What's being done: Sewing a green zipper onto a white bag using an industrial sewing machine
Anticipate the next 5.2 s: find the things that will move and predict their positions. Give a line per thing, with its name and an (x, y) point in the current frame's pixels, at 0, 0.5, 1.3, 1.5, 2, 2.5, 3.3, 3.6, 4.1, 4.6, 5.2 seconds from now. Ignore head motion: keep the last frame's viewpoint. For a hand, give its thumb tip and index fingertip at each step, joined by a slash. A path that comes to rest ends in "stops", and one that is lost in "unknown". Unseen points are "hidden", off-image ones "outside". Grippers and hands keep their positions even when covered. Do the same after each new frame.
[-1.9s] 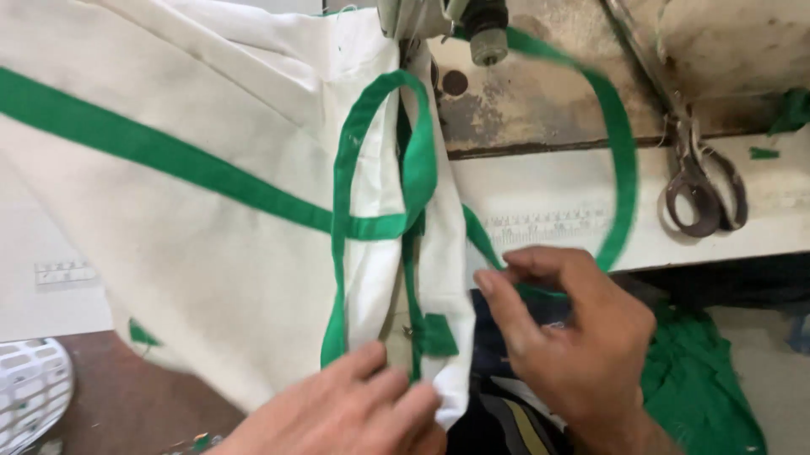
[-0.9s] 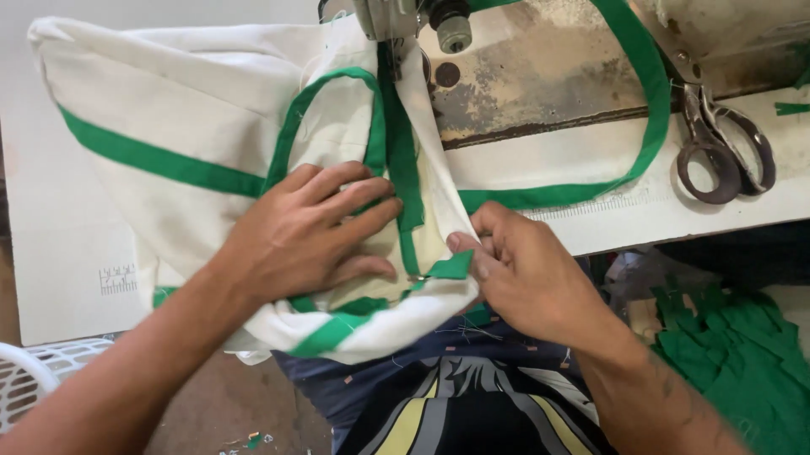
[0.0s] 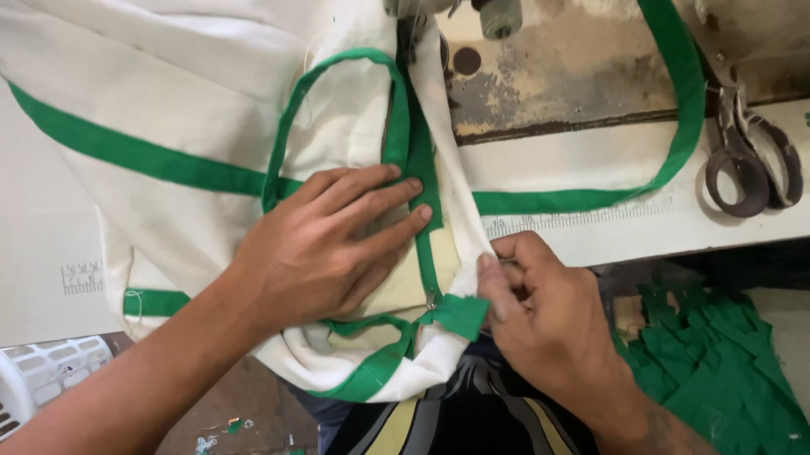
white bag with green handles and zipper: (259, 183) (255, 194) (246, 196) (252, 184) (249, 179) (271, 179) (275, 177) (275, 183) (270, 179) stops
left hand: (408, 248)/(428, 219) (413, 259)/(430, 222) (413, 268)/(437, 217) (418, 250)/(440, 206) (406, 265)/(412, 219) (430, 212)/(411, 200) unknown
right hand: (483, 268)/(490, 272) (502, 244)/(509, 264) (475, 313)/(473, 300) (456, 311)/(465, 304) (446, 259)/(438, 182) (449, 272)/(480, 181) (489, 226)/(487, 192) (498, 200)/(491, 174) (510, 172)/(505, 150) (515, 183)/(514, 156) (524, 181)/(525, 158)

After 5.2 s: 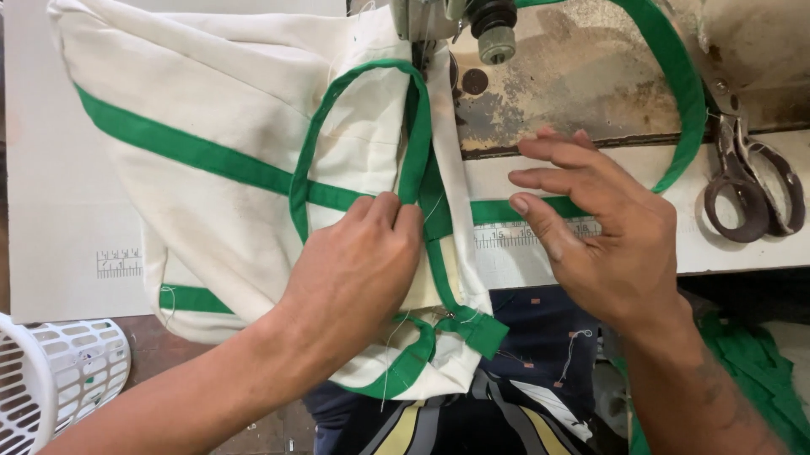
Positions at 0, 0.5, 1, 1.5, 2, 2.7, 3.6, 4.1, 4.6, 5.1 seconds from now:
white bag with green handles and zipper: (281, 187) (280, 186) (270, 181) (274, 171) (275, 174) (267, 167) (265, 118) (272, 149) (272, 139) (271, 139)
left hand: (378, 246)/(396, 245) outside/(437, 442) (417, 183)/(351, 160) (404, 171)/(397, 159) (403, 198)/(440, 143) (392, 222)/(440, 173) (359, 310)/(346, 324) (414, 241)/(411, 133) (386, 219)/(414, 195) (409, 224)/(434, 175)
right hand: (515, 197)/(516, 176) (499, 183)/(500, 156) (447, 264)/(443, 188) (445, 265)/(443, 190) (458, 201)/(452, 115) (453, 212)/(438, 144) (446, 159)/(424, 113) (448, 345)/(418, 281) (432, 328)/(404, 280) (473, 293)/(500, 248)

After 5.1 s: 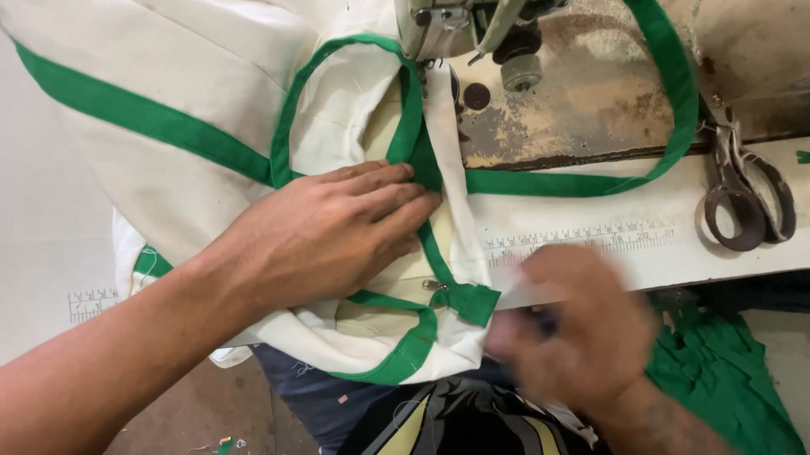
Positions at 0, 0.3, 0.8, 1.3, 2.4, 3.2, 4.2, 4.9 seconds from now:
white bag with green handles and zipper: (266, 171) (269, 170) (261, 184) (264, 180) (261, 177) (258, 126) (238, 208) (213, 148)
left hand: (416, 250)/(439, 195) (412, 240)/(434, 208) (410, 245)/(437, 200) (411, 251)/(445, 201) (411, 282)/(441, 183) (397, 221)/(430, 135) (413, 347)/(405, 374) (343, 270)/(403, 220)
right hand: (491, 325)/(516, 276) (465, 282)/(506, 310) (455, 292)/(480, 298) (450, 239)/(445, 179) (452, 248)/(443, 189) (445, 197)/(433, 141) (455, 141)/(423, 138) (465, 272)/(452, 257)

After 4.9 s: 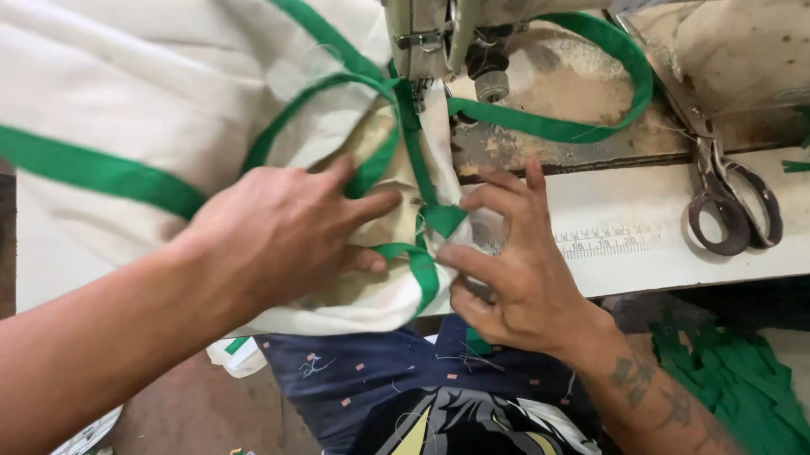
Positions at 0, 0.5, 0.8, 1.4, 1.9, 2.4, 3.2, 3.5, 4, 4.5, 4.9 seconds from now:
white bag with green handles and zipper: (234, 158) (243, 184) (255, 192) (251, 174) (247, 184) (261, 187) (268, 188) (266, 181) (265, 171) (263, 174) (259, 186)
left hand: (345, 269)/(402, 226) (578, 445)/(497, 404) (396, 281)/(439, 212) (441, 237)/(436, 184) (433, 251)/(433, 190) (444, 237)/(426, 197) (396, 218)/(424, 192) (375, 210)/(416, 186) (411, 170)/(418, 170) (424, 178)/(447, 163) (429, 229)/(449, 160)
right hand: (456, 272)/(443, 256) (395, 337)/(405, 269) (437, 322)/(452, 286) (456, 315)/(452, 286) (448, 303)/(434, 290) (444, 223)/(434, 163) (446, 230)/(436, 165) (456, 206)/(469, 162) (431, 253)/(471, 262) (453, 235)/(473, 255) (429, 257)/(466, 268)

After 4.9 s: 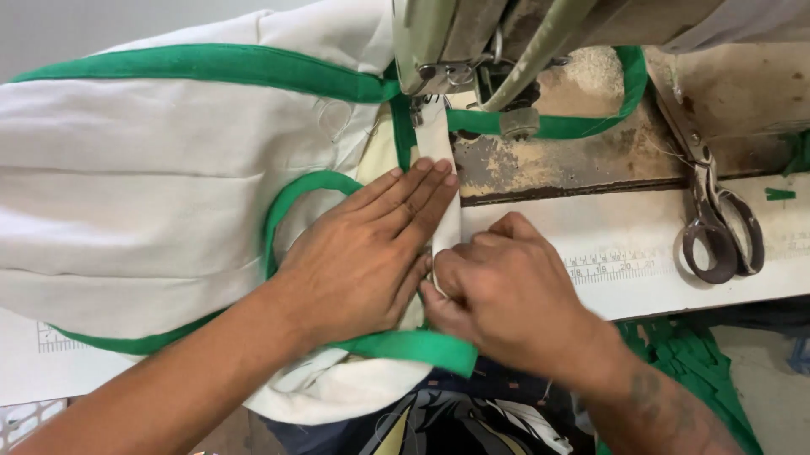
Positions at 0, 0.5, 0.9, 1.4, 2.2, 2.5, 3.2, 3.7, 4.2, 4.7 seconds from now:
white bag with green handles and zipper: (234, 209) (249, 204) (240, 205) (246, 195) (254, 176) (243, 155) (221, 192) (240, 187) (248, 192) (257, 170)
left hand: (428, 257)/(453, 183) (378, 268)/(429, 210) (378, 284)/(429, 221) (412, 212)/(420, 153) (386, 190)/(416, 152) (422, 239)/(426, 177) (469, 298)/(432, 284) (433, 226)/(398, 212) (423, 223)/(431, 162) (415, 193)/(429, 133)
right hand: (427, 285)/(465, 297) (449, 263)/(445, 198) (446, 277)/(437, 204) (444, 273)/(434, 202) (441, 237)/(424, 164) (439, 213)/(427, 143) (466, 271)/(438, 249) (473, 246)/(437, 238) (466, 260)/(435, 230) (462, 227)/(428, 199)

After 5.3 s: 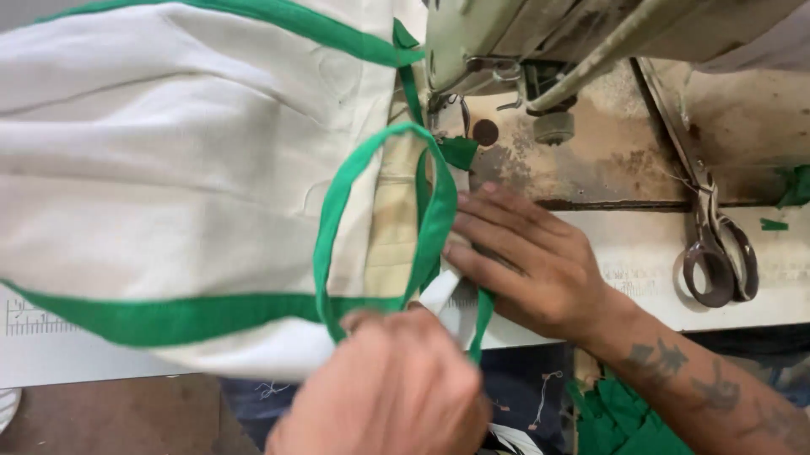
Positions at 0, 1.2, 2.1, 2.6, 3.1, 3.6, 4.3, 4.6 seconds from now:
white bag with green handles and zipper: (234, 190) (232, 157) (261, 149) (258, 127) (241, 190) (242, 160) (243, 154) (241, 133)
left hand: (466, 368)/(407, 378) (434, 283)/(432, 180) (429, 267)/(430, 162) (413, 197)/(425, 132) (444, 359)/(407, 393) (366, 241)/(438, 191) (383, 240)/(442, 187) (385, 209)/(440, 163)
right hand: (467, 271)/(448, 248) (469, 251)/(441, 224) (461, 240)/(451, 217) (461, 207)/(438, 187) (449, 228)/(447, 215) (467, 231)/(448, 209) (435, 236)/(438, 210) (453, 205)/(439, 185)

